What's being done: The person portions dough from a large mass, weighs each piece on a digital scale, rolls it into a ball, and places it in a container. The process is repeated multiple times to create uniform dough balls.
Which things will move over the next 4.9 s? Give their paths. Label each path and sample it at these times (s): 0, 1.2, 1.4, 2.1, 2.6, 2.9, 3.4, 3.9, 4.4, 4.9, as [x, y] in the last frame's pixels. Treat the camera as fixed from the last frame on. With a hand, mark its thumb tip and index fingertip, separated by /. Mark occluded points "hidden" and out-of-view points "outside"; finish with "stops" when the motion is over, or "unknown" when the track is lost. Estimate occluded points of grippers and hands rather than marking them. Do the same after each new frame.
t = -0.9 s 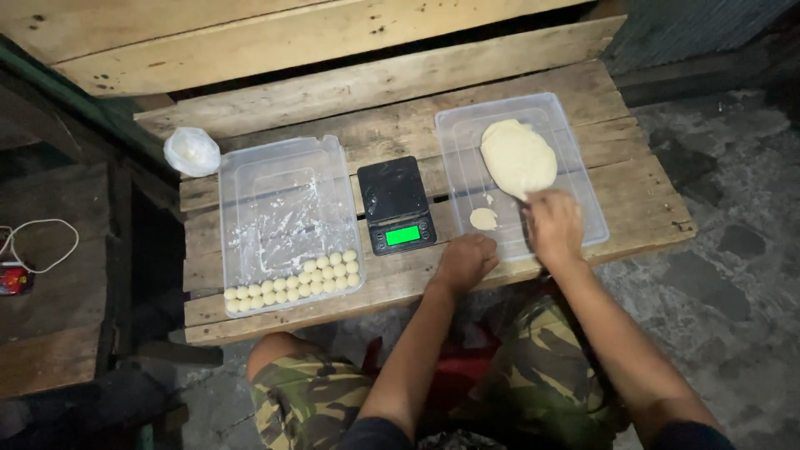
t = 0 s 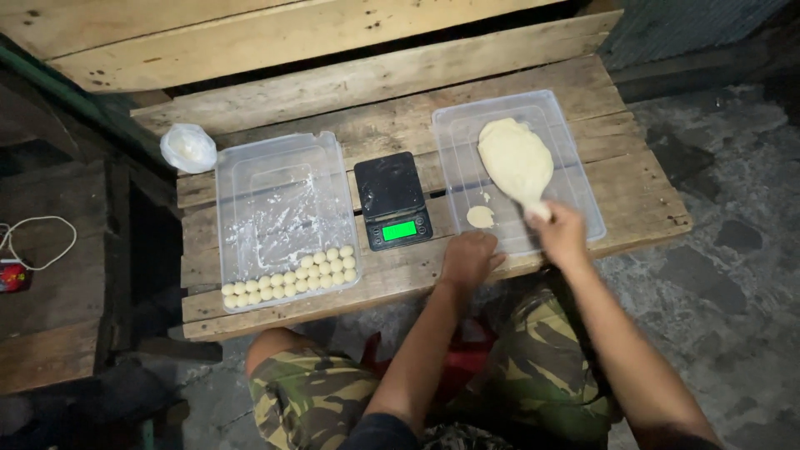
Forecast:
small dough piece: [538, 210] [550, 217] [533, 193] [469, 215] [483, 218] [489, 222] stops
right hand: [531, 213]/[533, 206] [542, 216]/[550, 204] [521, 206]/[531, 193] [472, 224]/[481, 188] [486, 233]/[488, 211] [504, 214]/[519, 198] [511, 203]/[511, 196] [514, 203]/[525, 175] [524, 218]/[521, 214] [574, 192]/[579, 180]

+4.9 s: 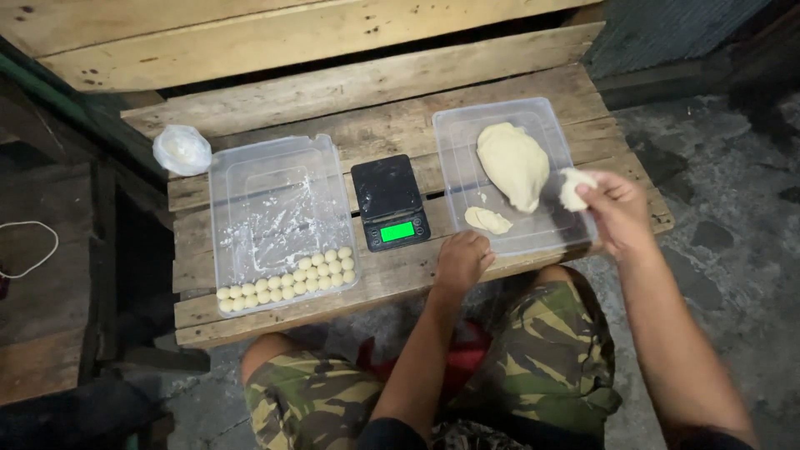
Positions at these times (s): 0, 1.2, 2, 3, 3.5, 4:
right hand: [569, 190]/[574, 178] [526, 199]/[536, 192] [527, 215]/[524, 215] [484, 220]/[489, 197] [515, 208]/[545, 200] [532, 183]/[538, 192]

